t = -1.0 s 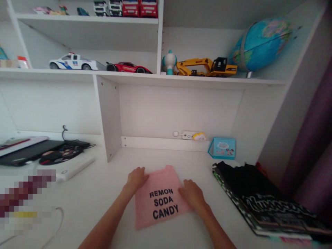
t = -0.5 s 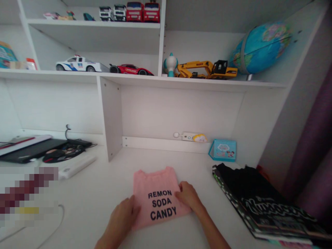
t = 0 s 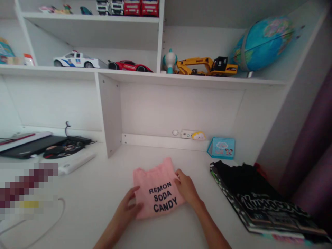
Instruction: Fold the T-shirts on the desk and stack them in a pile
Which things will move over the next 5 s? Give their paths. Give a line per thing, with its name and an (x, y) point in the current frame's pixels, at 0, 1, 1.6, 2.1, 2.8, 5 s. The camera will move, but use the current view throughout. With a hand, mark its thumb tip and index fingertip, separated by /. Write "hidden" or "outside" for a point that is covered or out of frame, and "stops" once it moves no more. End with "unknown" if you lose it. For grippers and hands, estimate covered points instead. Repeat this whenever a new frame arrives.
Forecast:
pink T-shirt with black lettering: (159, 189) hidden hidden (222, 169) hidden hidden
black T-shirt with colorful round print: hidden hidden hidden (234, 209) (109, 171) (153, 197)
green T-shirt: hidden hidden hidden (229, 197) hidden (114, 169)
black T-shirt with white lettering: (257, 192) hidden hidden (228, 181) hidden hidden
left hand: (143, 201)/(141, 189) (192, 201)/(193, 189) (137, 183)/(139, 181) (133, 180)/(136, 177) (81, 164)/(74, 158) unknown

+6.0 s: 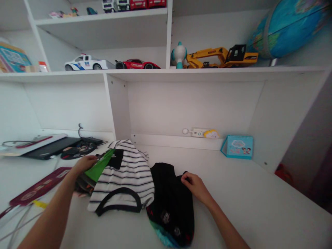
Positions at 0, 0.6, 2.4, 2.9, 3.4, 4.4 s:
black T-shirt with colorful round print: (171, 202) (170, 203) (222, 153) (232, 201) (236, 205) (220, 131)
white T-shirt with black stripes: (126, 178) (126, 178) (126, 178) (143, 194) (129, 178) (131, 182)
green T-shirt: (101, 165) hidden (136, 169) (151, 172) (125, 161) (129, 162)
gray and green striped T-shirt: hidden (136, 170) (110, 131) (92, 179) (85, 164) (84, 164)
dark gray T-shirt with tan print: (83, 185) (90, 137) (60, 137) (108, 181) (89, 187) (85, 185)
left hand: (98, 159)/(99, 161) (61, 108)/(58, 108) (110, 114)/(112, 109) (148, 176)/(155, 163) (122, 160)/(125, 154) (121, 137)/(129, 134)
right hand: (183, 180)/(182, 182) (183, 180)/(182, 182) (286, 124)/(293, 116) (244, 135)/(241, 130) (246, 134)/(242, 129) (290, 93)/outside

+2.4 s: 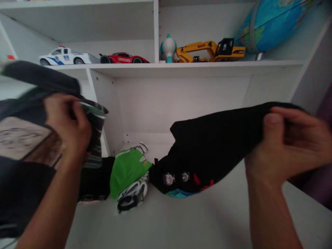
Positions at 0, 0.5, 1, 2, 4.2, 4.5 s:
black T-shirt with colorful round print: (213, 149) (223, 200) (234, 208) (218, 128) (190, 153) (234, 177)
white T-shirt with black stripes: (133, 194) (138, 194) (123, 179) stops
green T-shirt: (128, 170) (145, 171) (117, 162) (112, 163) stops
gray and green striped T-shirt: (95, 131) (80, 185) (72, 168) stops
dark gray T-shirt with tan print: (34, 142) (100, 184) (79, 192) (76, 188) stops
left hand: (95, 113)/(96, 108) (142, 175)/(149, 162) (114, 161)/(117, 155) (109, 138)/(119, 134) (113, 112)/(111, 103) (140, 104)/(136, 101)
right hand: (273, 116)/(279, 108) (233, 129)/(230, 124) (236, 128)/(231, 123) (276, 85)/outside unknown

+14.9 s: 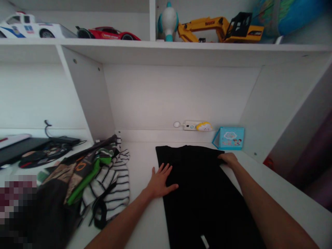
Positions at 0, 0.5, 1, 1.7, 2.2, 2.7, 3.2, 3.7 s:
black T-shirt with colorful round print: (202, 197) (193, 201) (196, 206) (201, 220) (194, 204) (190, 203) stops
left hand: (177, 187)/(171, 167) (177, 186)/(172, 167) (177, 186)/(172, 167) (177, 186)/(172, 168) (175, 180)/(172, 169) (176, 184)/(175, 170) unknown
right hand: (217, 151)/(219, 151) (188, 144)/(190, 142) (189, 162)/(185, 154) outside outside/(211, 233) (177, 159)/(180, 155) (181, 152)/(180, 151) (177, 158)/(180, 151)

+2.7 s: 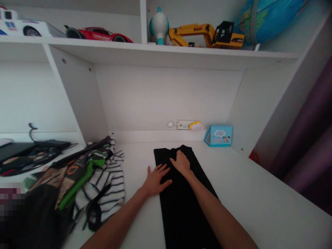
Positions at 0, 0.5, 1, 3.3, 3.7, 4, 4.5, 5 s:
black T-shirt with colorful round print: (186, 199) (186, 200) (185, 197) hidden (190, 202) (190, 196) (187, 193) (196, 152)
right hand: (172, 158)/(176, 154) (177, 151)/(176, 150) (172, 157)/(175, 150) unknown

